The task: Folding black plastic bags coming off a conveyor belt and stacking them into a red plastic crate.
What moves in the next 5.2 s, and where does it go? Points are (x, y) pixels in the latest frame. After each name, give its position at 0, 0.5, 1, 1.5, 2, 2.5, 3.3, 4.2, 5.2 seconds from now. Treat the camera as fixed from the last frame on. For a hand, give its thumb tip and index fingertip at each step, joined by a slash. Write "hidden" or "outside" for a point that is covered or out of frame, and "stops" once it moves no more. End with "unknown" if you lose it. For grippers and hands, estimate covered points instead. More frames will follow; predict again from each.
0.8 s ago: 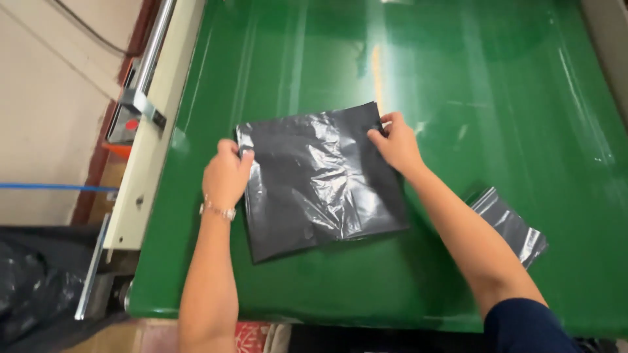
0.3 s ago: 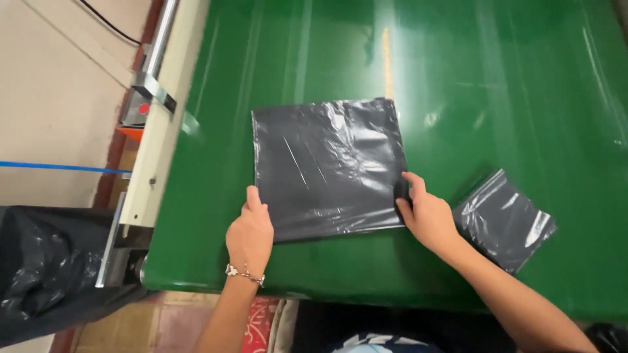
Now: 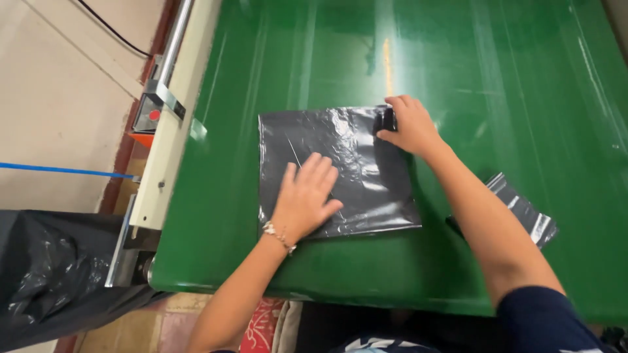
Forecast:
black plastic bag: (339, 172) (339, 199) (341, 202) (368, 217) (372, 203) (475, 232) (557, 241) outside hidden
folded black plastic bag: (518, 211) (518, 211) (518, 211) (518, 211) (518, 211) (518, 211) (540, 265) hidden hidden
left hand: (340, 206)/(331, 170) (249, 149)/(286, 156) (301, 250)/(291, 217) (346, 265)/(336, 262) (357, 188)/(337, 182) (454, 221)/(436, 209) (535, 225)/(529, 210) outside outside
right hand: (381, 139)/(388, 106) (386, 177)/(389, 171) (396, 219)/(398, 217) (348, 270)/(339, 258) (389, 224)/(380, 213) (478, 251)/(511, 229) (562, 237)/(614, 206) outside outside

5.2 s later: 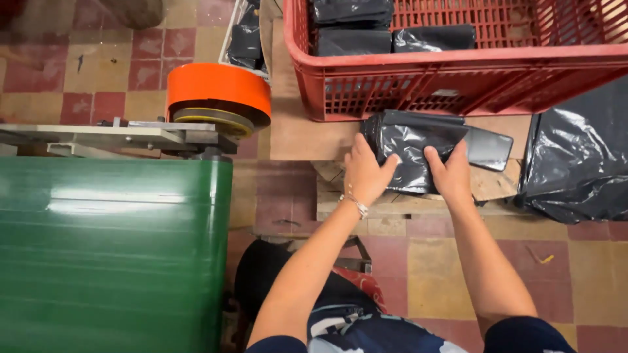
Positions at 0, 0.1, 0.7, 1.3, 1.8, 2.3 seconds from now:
stack of folded black plastic bags: (414, 150) (413, 151) (405, 169) (414, 224) outside outside
left hand: (396, 157)/(358, 135) (391, 153)/(353, 138) (397, 175)/(357, 165) (387, 241)/(367, 213) (446, 84)/(423, 48) (441, 65)/(421, 42)
right hand: (427, 146)/(450, 137) (428, 147)/(448, 140) (414, 169)/(422, 168) (437, 218)/(433, 216) outside outside

